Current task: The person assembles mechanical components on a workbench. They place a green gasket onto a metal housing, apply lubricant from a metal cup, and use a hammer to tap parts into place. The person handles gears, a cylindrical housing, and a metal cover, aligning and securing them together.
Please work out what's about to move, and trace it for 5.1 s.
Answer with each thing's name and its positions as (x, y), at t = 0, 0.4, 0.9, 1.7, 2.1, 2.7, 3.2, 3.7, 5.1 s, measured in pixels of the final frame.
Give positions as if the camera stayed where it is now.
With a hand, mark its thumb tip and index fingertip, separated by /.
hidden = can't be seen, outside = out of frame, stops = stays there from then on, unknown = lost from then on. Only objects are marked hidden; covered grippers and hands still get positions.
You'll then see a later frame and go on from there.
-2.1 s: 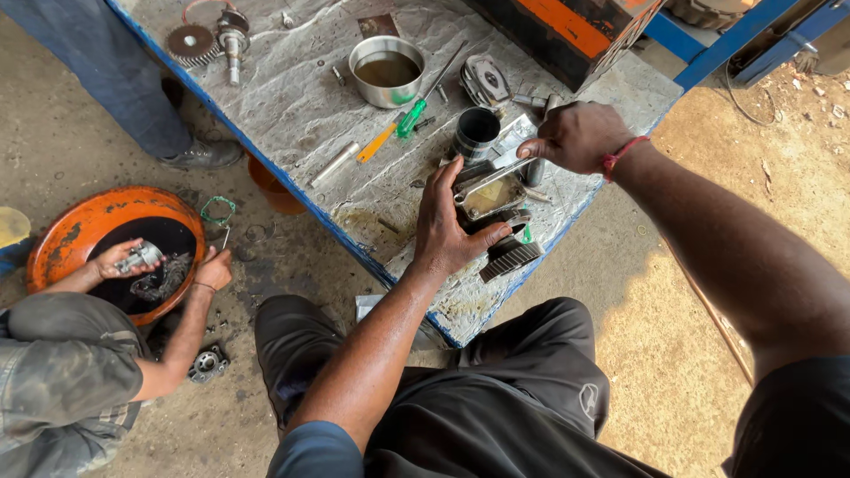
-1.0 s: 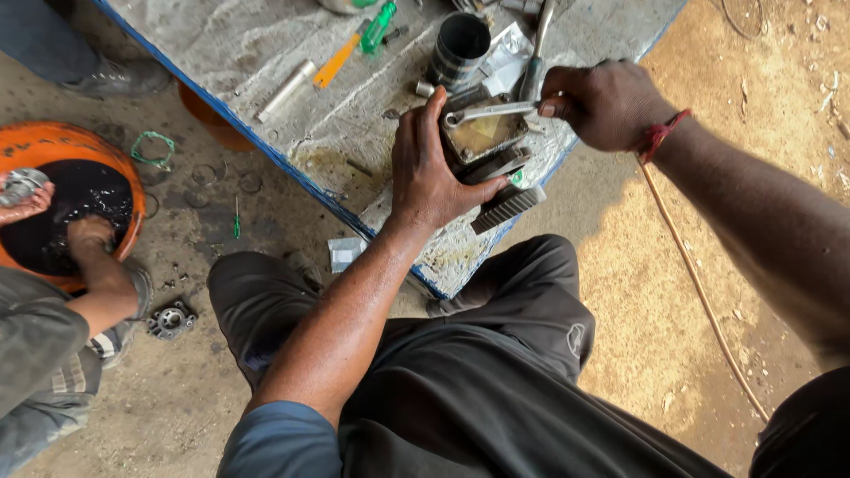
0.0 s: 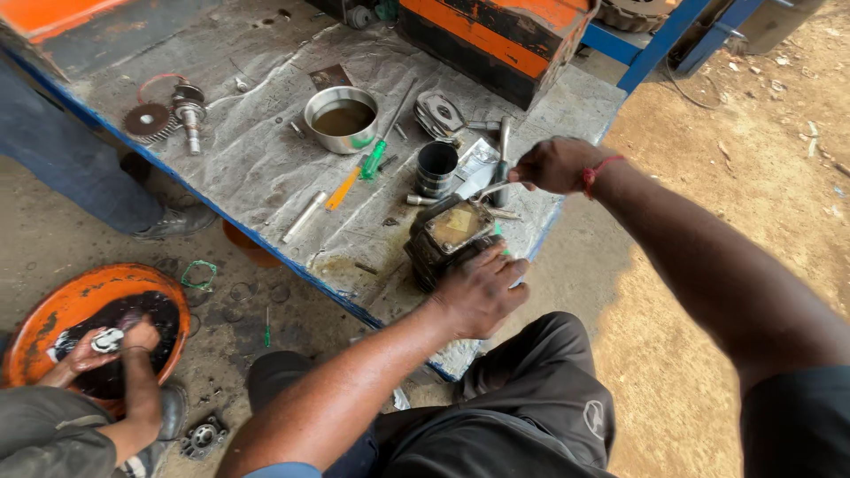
silver ring wrench: (493, 190) (521, 194) (528, 202) (521, 203) (491, 228) (479, 227) (472, 214) (460, 212) (472, 230)
dark compressor housing with gear: (452, 242) (472, 247) (468, 238) (459, 233) (461, 237) (459, 235) (458, 251) (458, 242) (456, 242)
left hand: (510, 309)/(519, 291) (535, 297)/(539, 290) (529, 301)/(533, 284) (530, 278)/(528, 280) (532, 279)/(531, 277) (532, 275)/(529, 274) (530, 283)/(534, 283) (534, 276)/(531, 279) (533, 275)/(531, 276)
right hand: (513, 182)/(537, 191) (535, 188)/(545, 193) (547, 191)/(560, 196) (540, 201)/(558, 211) (514, 216)/(522, 219) (492, 216)/(501, 210) (495, 200)/(508, 196) (476, 195)/(492, 187) (491, 219)/(498, 202)

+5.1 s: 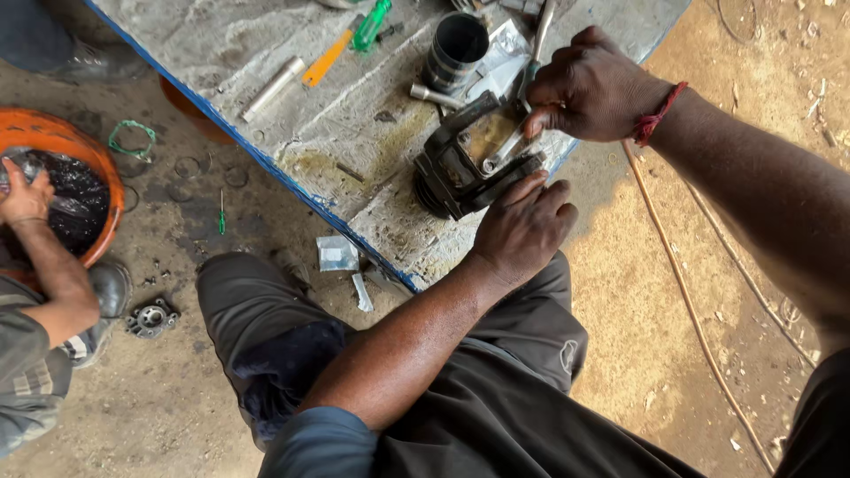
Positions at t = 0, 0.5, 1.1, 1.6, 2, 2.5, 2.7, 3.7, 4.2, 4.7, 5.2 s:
silver ring wrench: (507, 147) (517, 142) (547, 87) (548, 88) (563, 116) (569, 119) (576, 103) (426, 110) stops
dark compressor housing with gear: (475, 159) (482, 151) (480, 149) (478, 141) (479, 146) (483, 140) (479, 155) (487, 166) (462, 195) (423, 195) (430, 180)
left hand: (564, 215)/(560, 215) (564, 217)/(558, 222) (557, 202)/(555, 207) (559, 201)/(557, 203) (556, 197)/(552, 206) (559, 199)/(556, 208) (554, 207)/(555, 208) (493, 212)/(426, 118) (478, 195)/(395, 166) (389, 199)/(363, 181) (444, 243)/(411, 203)
right hand: (527, 136)/(536, 114) (529, 124)/(555, 120) (562, 84)/(570, 89) (569, 85)/(593, 115) (584, 112)/(601, 123) (593, 119)/(611, 142) (593, 109)/(604, 133) (577, 183)/(522, 160) (541, 120)/(483, 144) (487, 210)/(472, 157) (463, 232)/(473, 188)

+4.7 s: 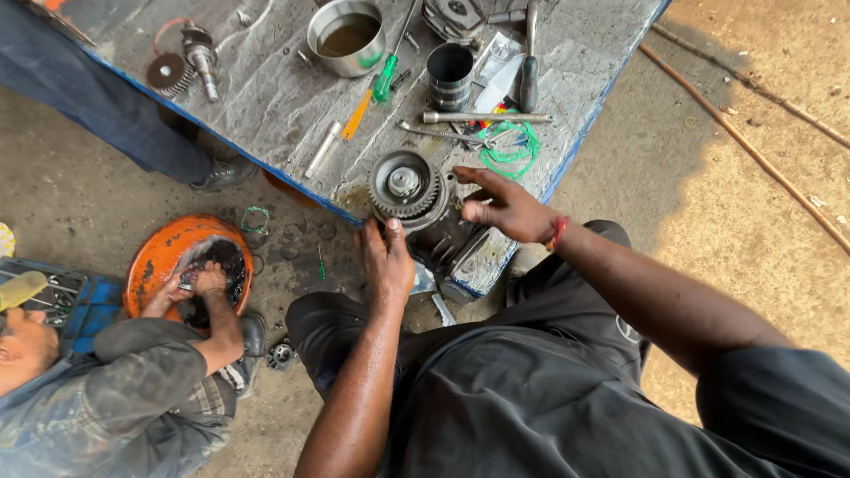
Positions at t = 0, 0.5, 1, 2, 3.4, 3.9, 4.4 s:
wide green head gasket: (509, 150) (509, 150) (509, 150) (509, 150) (460, 72) (458, 74) (419, 212)
thin green gasket: (506, 143) (506, 143) (506, 143) (506, 143) (459, 82) (457, 83) (436, 136)
left hand: (397, 219)/(378, 209) (442, 246)/(408, 218) (392, 176)/(402, 173) (482, 209)/(451, 153) (405, 103)/(396, 96) (375, 107)/(373, 110) (385, 196)/(376, 184)
right hand: (466, 211)/(457, 169) (453, 233)/(461, 195) (463, 175)/(458, 186) (511, 219)/(507, 170) (475, 46)/(466, 35) (483, 31)/(479, 27) (468, 206)/(459, 204)

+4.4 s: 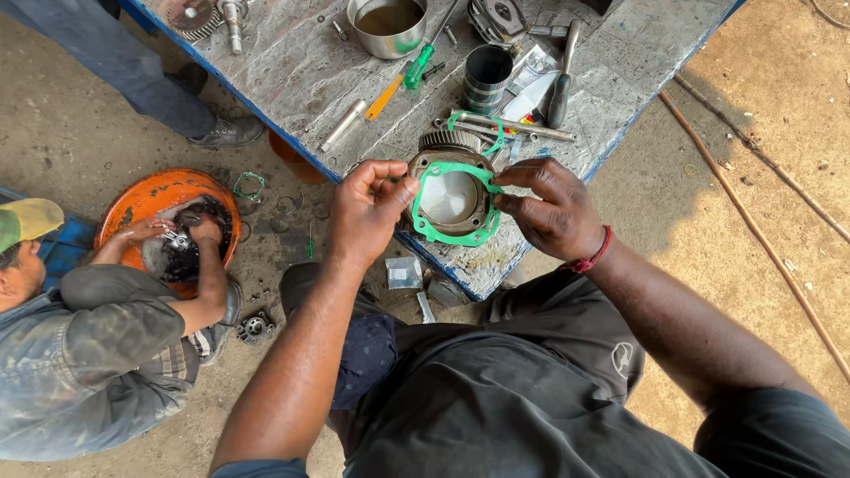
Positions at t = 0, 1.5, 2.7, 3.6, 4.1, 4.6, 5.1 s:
finned silver metal cover: (497, 17) hidden hidden (492, 20) outside (569, 102) (293, 204)
dark blue rag: (365, 353) (365, 353) (365, 353) (365, 353) (376, 242) (396, 277) (396, 277)
left hand: (417, 182)/(408, 169) (410, 192)/(403, 168) (419, 201)/(406, 171) (266, 256)/(262, 248) (354, 268)/(355, 261) (291, 231)/(331, 209) (292, 213)/(287, 228)
right hand: (502, 205)/(495, 202) (472, 231)/(485, 150) (474, 232)/(487, 158) (485, 34)/outside outside (530, 118)/(539, 78) (332, 207)/(337, 208)

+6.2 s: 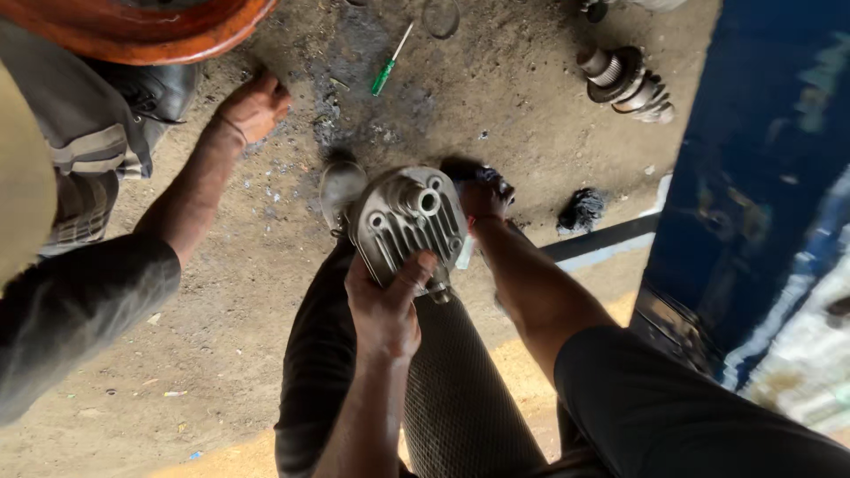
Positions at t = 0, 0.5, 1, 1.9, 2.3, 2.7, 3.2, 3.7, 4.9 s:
finned silver metal cover: (410, 226) (389, 197) hidden (483, 163) (508, 155) (512, 157) (542, 151) (548, 165) (543, 146)
dark blue rag: (486, 183) (429, 352) outside hidden hidden hidden hidden hidden hidden
left hand: (425, 256)/(406, 228) (395, 224)/(365, 186) unknown
right hand: (463, 202)/(464, 189) (478, 365)/(469, 345) outside outside outside outside outside outside outside

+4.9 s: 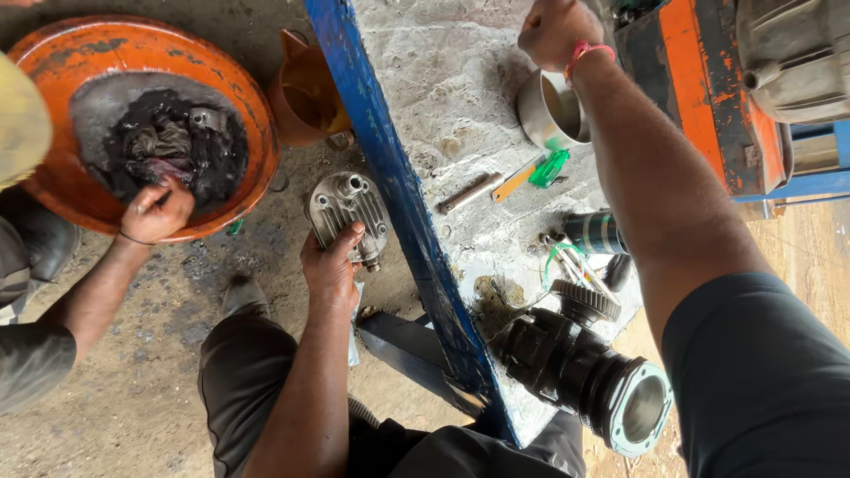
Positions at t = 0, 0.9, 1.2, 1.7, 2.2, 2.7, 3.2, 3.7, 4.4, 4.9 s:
finned silver metal cover: (349, 216) (323, 205) (329, 228) (440, 420) (500, 465) (470, 462) (485, 468) outside outside (576, 465)
left hand: (357, 229)/(340, 219) (337, 227)/(305, 202) (335, 247)/(322, 206) outside/(420, 362) outside/(478, 434) outside/(450, 413) outside/(465, 438) outside/(559, 476) outside/(539, 439) outside/(553, 421)

